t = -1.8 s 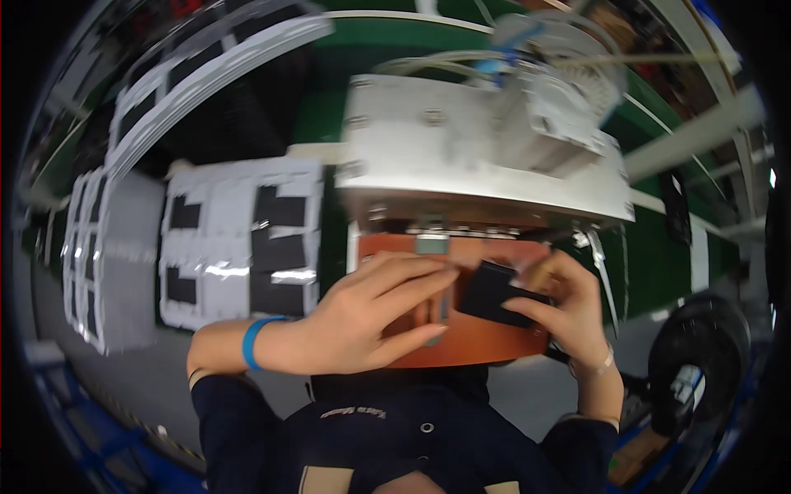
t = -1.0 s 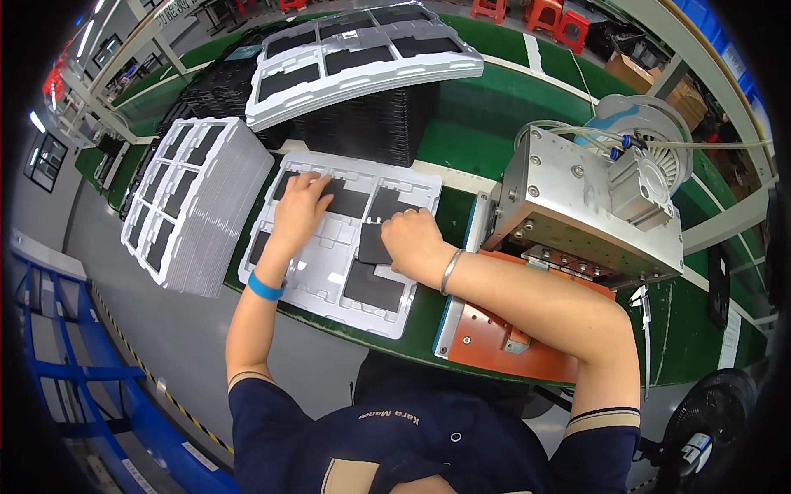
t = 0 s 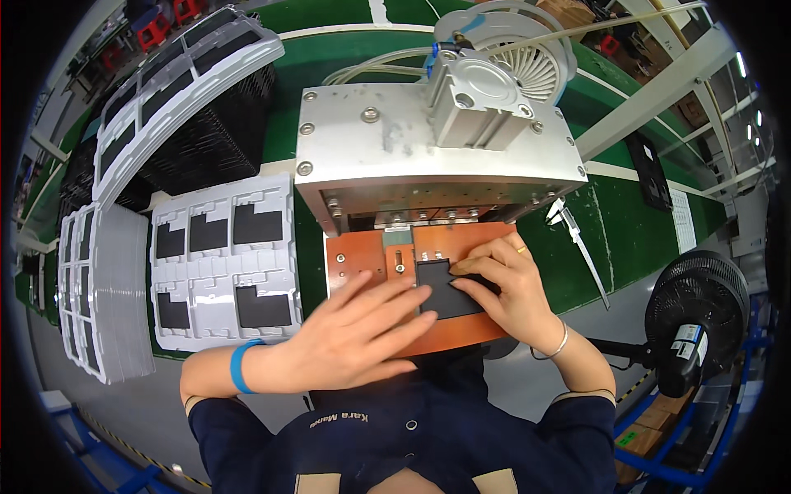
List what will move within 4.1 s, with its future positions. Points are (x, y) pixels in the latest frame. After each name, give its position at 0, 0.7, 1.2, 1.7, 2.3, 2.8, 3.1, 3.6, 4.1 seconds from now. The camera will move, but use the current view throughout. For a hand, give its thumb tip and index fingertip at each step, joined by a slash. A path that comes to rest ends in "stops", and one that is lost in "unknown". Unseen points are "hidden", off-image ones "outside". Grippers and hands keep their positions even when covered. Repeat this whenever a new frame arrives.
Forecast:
black L-shaped battery cell: (447, 291) (443, 294) (444, 291) (443, 293) (443, 260) (441, 261) (441, 264) (441, 268) (444, 262)
left hand: (403, 367)/(422, 312) (422, 375)/(437, 319) (420, 374)/(436, 314) (420, 373)/(435, 315) (415, 354)/(430, 292) (417, 350)/(430, 297) (417, 351)/(431, 297) (418, 353)/(432, 300) (417, 341)/(435, 286)
right hand: (463, 281)/(460, 266) (449, 282)/(434, 256) (466, 294)/(461, 269) (458, 276)/(447, 251) (459, 295)/(459, 263) (457, 296)/(459, 267) (457, 295)/(460, 270) (458, 296)/(463, 272) (460, 289)/(462, 263)

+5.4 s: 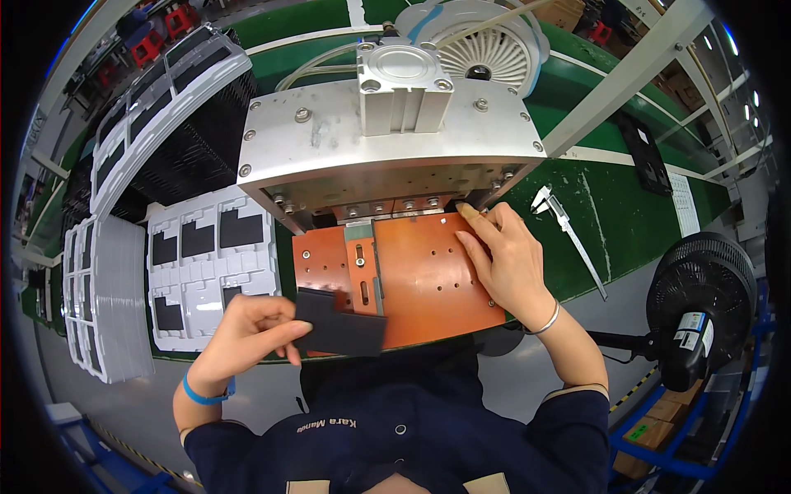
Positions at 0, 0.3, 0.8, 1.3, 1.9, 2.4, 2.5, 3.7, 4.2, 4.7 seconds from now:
black L-shaped battery cell: (337, 326) (232, 305) (184, 305) (203, 311) stops
black L-shaped battery cell: (235, 298) (235, 298) (235, 298) (244, 305) (235, 303) (436, 277) (417, 284) (413, 286) (406, 252) (407, 261)
black L-shaped battery cell: (168, 315) (168, 315) (168, 315) (178, 312) (184, 277) (221, 255) stops
left hand: (302, 325)/(294, 334) (206, 312)/(205, 327) (171, 304)/(178, 308) (179, 297)/(174, 298) (189, 260)/(182, 273) (237, 235)/(226, 241) (321, 317)/(310, 299) (387, 378)/(403, 310) (384, 351)/(397, 282) (388, 350)/(401, 288)
right hand: (464, 237)/(464, 213) (463, 242)/(458, 221) (446, 254)/(446, 245) (266, 323)/(268, 294) (256, 304)/(249, 283) (458, 273)/(453, 254) (439, 274)/(434, 259) (434, 313)/(430, 273) (427, 286)/(424, 256) (428, 292)/(425, 261)

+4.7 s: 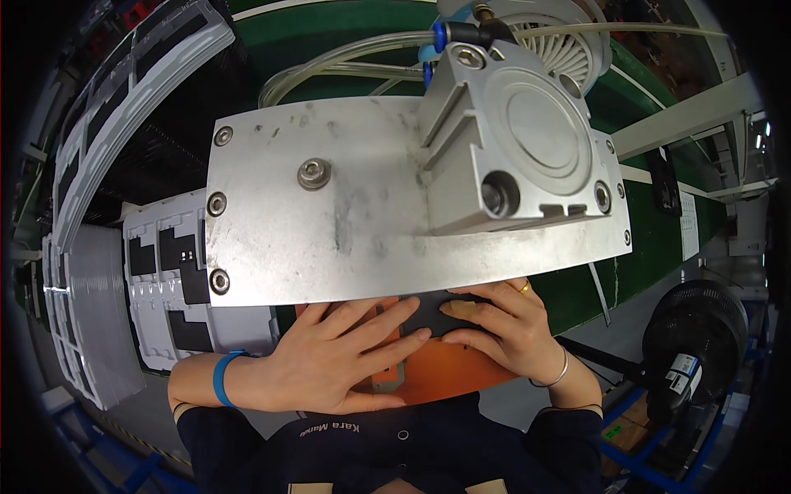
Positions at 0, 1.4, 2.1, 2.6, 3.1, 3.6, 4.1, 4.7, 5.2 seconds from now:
black L-shaped battery cell: (430, 312) (429, 318) (445, 303) (461, 361) (355, 402) (333, 397) (224, 372) (142, 335) (166, 323)
black L-shaped battery cell: (195, 284) (195, 284) (195, 284) (195, 284) (195, 284) (195, 284) (195, 284) (195, 284) (210, 272)
right hand: (449, 342)/(450, 311) (446, 342)/(451, 316) (461, 331)/(466, 306) (478, 371)/(490, 342) (434, 291)/(426, 270) (487, 278)/(497, 249) (487, 281)/(490, 256) (404, 344)/(390, 340) (233, 291)/(232, 253)

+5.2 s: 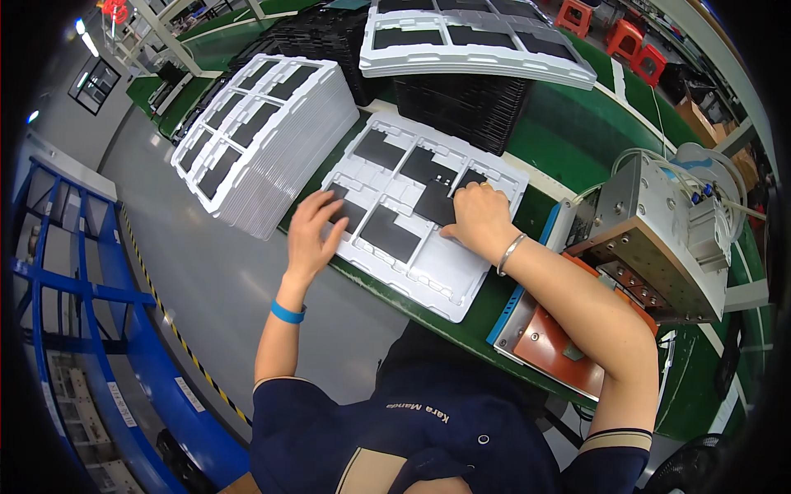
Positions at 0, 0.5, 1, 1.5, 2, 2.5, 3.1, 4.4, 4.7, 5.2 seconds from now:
black L-shaped battery cell: (438, 206) (476, 264) (605, 339) (601, 342) (598, 341) (599, 342) (607, 320) (602, 331) (606, 322) (616, 328)
left hand: (337, 216)/(335, 203) (334, 223)/(337, 198) (525, 355)/(548, 318) (545, 400)/(585, 356) (548, 397)/(582, 357) (545, 399)/(582, 356) (559, 381)/(588, 338) (555, 376)/(587, 339) (555, 372)/(587, 339) (564, 366)/(601, 337)
right hand: (445, 234)/(467, 208) (509, 287)/(519, 265) (615, 345)/(621, 330) (610, 336)/(616, 320) (606, 334)/(611, 310) (596, 368)/(616, 341) (600, 352)/(616, 331) (599, 355)/(614, 339) (601, 351)/(615, 336) (609, 352)/(627, 332)

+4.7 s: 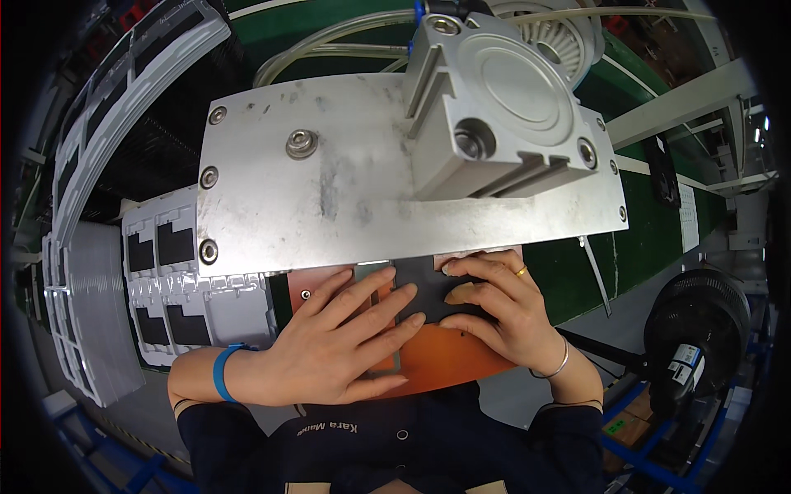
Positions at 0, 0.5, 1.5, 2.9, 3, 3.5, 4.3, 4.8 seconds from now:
black L-shaped battery cell: (429, 291) (440, 298) (447, 353) (366, 313) (369, 319) stops
silver digital caliper: (587, 248) (587, 248) (587, 248) (596, 237) (610, 247) (511, 335) stops
left hand: (396, 382)/(414, 325) (399, 375)/(421, 326) (426, 364)/(421, 355) (382, 341)/(389, 319) (386, 343)/(391, 326) (388, 346)/(387, 335) (389, 352)/(396, 330) (389, 348)/(393, 325)
right hand: (447, 324)/(454, 299) (460, 320)/(465, 291) (478, 303)/(469, 301) (597, 262)/(609, 243) (604, 275)/(624, 248) (509, 323)/(532, 285) (505, 323)/(528, 288) (503, 323)/(527, 288)

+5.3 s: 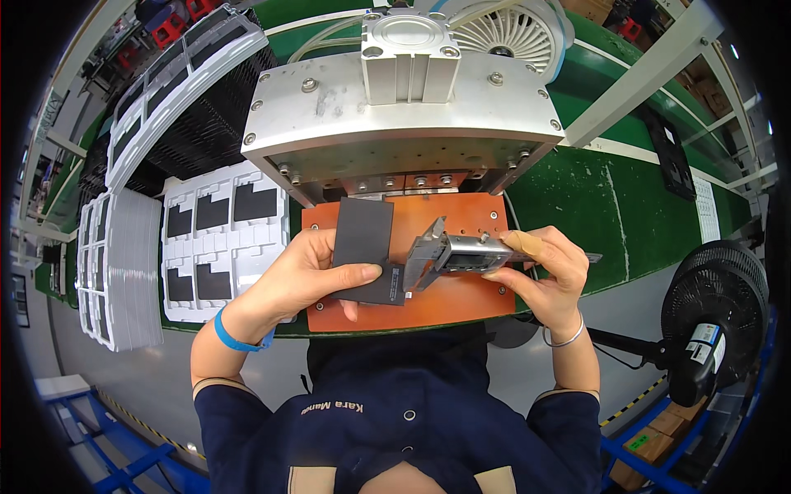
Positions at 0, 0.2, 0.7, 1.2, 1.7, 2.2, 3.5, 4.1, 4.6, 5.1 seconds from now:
black L-shaped battery cell: (213, 212) (213, 212) (213, 212) (213, 212) (213, 212) (213, 212) (213, 212) (198, 208) (102, 311) (99, 124)
black L-shaped battery cell: (214, 284) (214, 284) (214, 284) (214, 284) (214, 284) (214, 284) (214, 284) (208, 283) (151, 393) (107, 187)
black L-shaped battery cell: (179, 287) (179, 287) (179, 287) (179, 287) (179, 287) (179, 287) (179, 287) (163, 295) (124, 411) (84, 238)
black L-shaped battery cell: (366, 249) (365, 250) (364, 250) (363, 247) (274, 280) (281, 279) (287, 267) (279, 257) (215, 338) (177, 108)
silver digital caliper: (473, 253) (473, 257) (471, 257) (477, 260) (593, 206) (578, 203) (572, 199) stops
white six-pocket plastic tray: (224, 242) (224, 242) (224, 242) (224, 242) (224, 242) (224, 242) (240, 240) (218, 237) (152, 314) (132, 134)
left hand: (374, 270)/(383, 263) (374, 270)/(386, 261) (376, 270)/(389, 261) (356, 266)/(366, 257) (245, 307)/(245, 270) (287, 301)/(261, 275) (170, 266)/(169, 276) (142, 283)/(142, 265) (100, 394)/(95, 364) (69, 240)/(75, 216)
right hand: (485, 274)/(500, 232) (484, 276)/(499, 235) (484, 275)/(497, 235) (495, 278)/(511, 237) (593, 226)/(603, 212) (583, 215)/(593, 204) (590, 215)/(602, 203) (590, 205)/(593, 193) (578, 181)/(578, 170) (597, 209)/(598, 199)

